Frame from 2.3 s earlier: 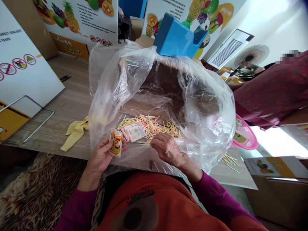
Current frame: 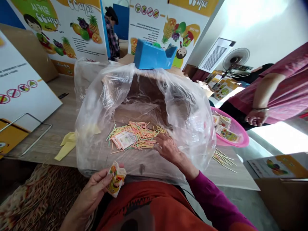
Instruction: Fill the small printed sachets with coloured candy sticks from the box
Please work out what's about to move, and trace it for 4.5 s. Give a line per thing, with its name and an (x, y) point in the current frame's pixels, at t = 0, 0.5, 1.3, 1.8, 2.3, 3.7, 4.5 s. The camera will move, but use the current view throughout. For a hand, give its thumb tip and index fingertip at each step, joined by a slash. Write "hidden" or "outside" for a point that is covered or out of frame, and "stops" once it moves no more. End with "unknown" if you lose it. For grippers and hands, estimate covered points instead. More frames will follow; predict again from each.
small printed candy sachet: (116, 180) (97, 150) stops
small printed candy sachet: (124, 139) (124, 139) (124, 139) (124, 139) (124, 139) (128, 137) (131, 130)
bunch of coloured candy sticks: hidden hidden (160, 127) (158, 132) (155, 132) (154, 146) (135, 127)
left hand: (115, 171)/(120, 168) (92, 150)/(94, 155) (112, 142)/(115, 140) (126, 145)/(128, 143) (127, 141)/(127, 143) (122, 139)/(123, 143) (135, 135)/(134, 135)
right hand: (156, 144)/(154, 142) (151, 141)/(148, 139) (159, 133)/(158, 134) (155, 130)/(156, 135) (150, 131)/(149, 127) (147, 146)/(142, 144) (136, 122)/(125, 116)

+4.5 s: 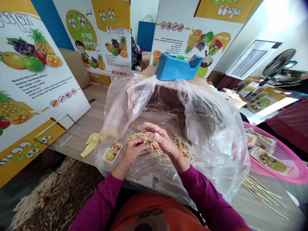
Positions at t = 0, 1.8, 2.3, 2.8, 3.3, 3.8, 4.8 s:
small printed candy sachet: (145, 139) (113, 152) stops
small printed candy sachet: hidden (143, 142) (142, 141) (143, 143) (143, 142) (152, 141) (158, 145)
bunch of coloured candy sticks: hidden hidden hidden hidden (163, 139) (184, 136) (164, 140)
left hand: (149, 145)/(148, 144) (140, 146)/(141, 150) (138, 144)/(139, 150) (139, 149)/(140, 150) (139, 148)/(140, 150) (149, 144)/(147, 146) (167, 147)/(165, 148)

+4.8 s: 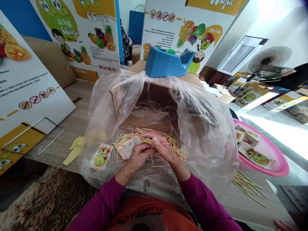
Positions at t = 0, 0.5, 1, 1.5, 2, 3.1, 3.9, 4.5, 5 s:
small printed candy sachet: (148, 148) (105, 148) (103, 155) stops
small printed candy sachet: (128, 147) (128, 147) (128, 147) (128, 147) (128, 147) (133, 146) (134, 145) (138, 142) (140, 143)
bunch of coloured candy sticks: hidden hidden (165, 135) (155, 139) (154, 136) (167, 129) (163, 132) (154, 136) (146, 139)
left hand: (158, 149)/(157, 150) (113, 150)/(115, 145) (132, 152)/(134, 154) (132, 150)/(134, 152) (132, 150)/(134, 151) (128, 150)/(128, 155) (130, 147)/(131, 151) (142, 145)/(141, 146) (148, 148)/(147, 144)
right hand: (153, 137)/(141, 136) (162, 151)/(161, 148) (165, 138)/(163, 141) (155, 145)/(148, 141) (152, 140)/(149, 137) (156, 123)/(149, 125) (154, 125)/(146, 123) (147, 132)/(135, 138) (142, 135)/(134, 136)

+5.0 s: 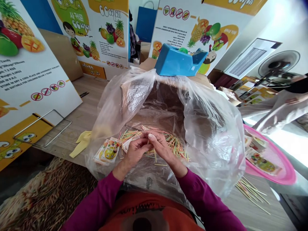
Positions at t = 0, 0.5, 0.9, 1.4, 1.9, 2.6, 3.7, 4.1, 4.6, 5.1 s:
small printed candy sachet: (146, 141) (121, 156) (109, 147) (105, 152) stops
bunch of coloured candy sticks: hidden hidden hidden hidden hidden (168, 132) (167, 135) (163, 137) (160, 144) (164, 131)
left hand: (153, 146)/(152, 143) (115, 157)/(119, 156) (105, 151)/(109, 148) (135, 151)/(136, 151) (134, 150)/(136, 148) (134, 151)/(135, 155) (132, 150)/(134, 154) (132, 150)/(133, 154) (131, 150)/(132, 154) (134, 150)/(135, 153)
right hand: (148, 133)/(139, 134) (130, 137)/(126, 139) (124, 139)/(121, 144) (165, 142)/(161, 145) (162, 147)/(159, 143) (165, 136)/(164, 141) (163, 139)/(163, 138) (156, 140)/(159, 140) (153, 138)/(150, 143) (156, 126)/(151, 127)

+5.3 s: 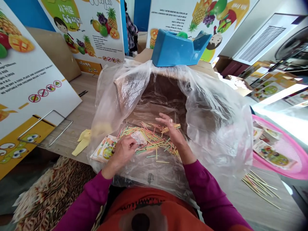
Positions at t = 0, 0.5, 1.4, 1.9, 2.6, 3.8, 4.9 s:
small printed candy sachet: (138, 139) (138, 134) (138, 136) (135, 135) (137, 135) (106, 149) (106, 149)
bunch of coloured candy sticks: (171, 128) (154, 129) (150, 130) (151, 132) (144, 131) hidden hidden
left hand: (136, 144)/(136, 148) (144, 139)/(141, 139) (144, 140)/(143, 141) (144, 139)/(139, 140) (144, 135)/(143, 134) (132, 145)/(134, 149) (136, 146)/(137, 148)
right hand: (169, 119)/(156, 120) (153, 123)/(136, 131) (148, 123)/(135, 136) (149, 128)/(135, 127) (147, 126)/(142, 110) (153, 144)/(152, 137) (154, 130)/(156, 135)

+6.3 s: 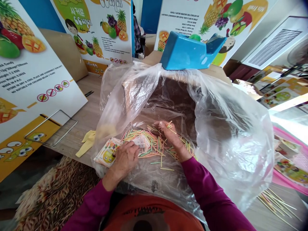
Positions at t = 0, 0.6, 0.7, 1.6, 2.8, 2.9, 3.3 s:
bunch of coloured candy sticks: (169, 126) (171, 132) (166, 141) (175, 130) (176, 138) (174, 139) (165, 139)
left hand: (137, 149)/(138, 153) (136, 149)/(137, 152) (137, 150)/(137, 153) (133, 150)/(135, 154) (132, 149)/(134, 154) (134, 148)/(135, 154) (147, 146)/(148, 150)
right hand: (158, 122)/(153, 126) (161, 130)/(162, 136) (158, 139)/(162, 145) (165, 131)/(169, 134) (170, 131)/(155, 135) (172, 132)/(153, 136) (155, 135)/(139, 137)

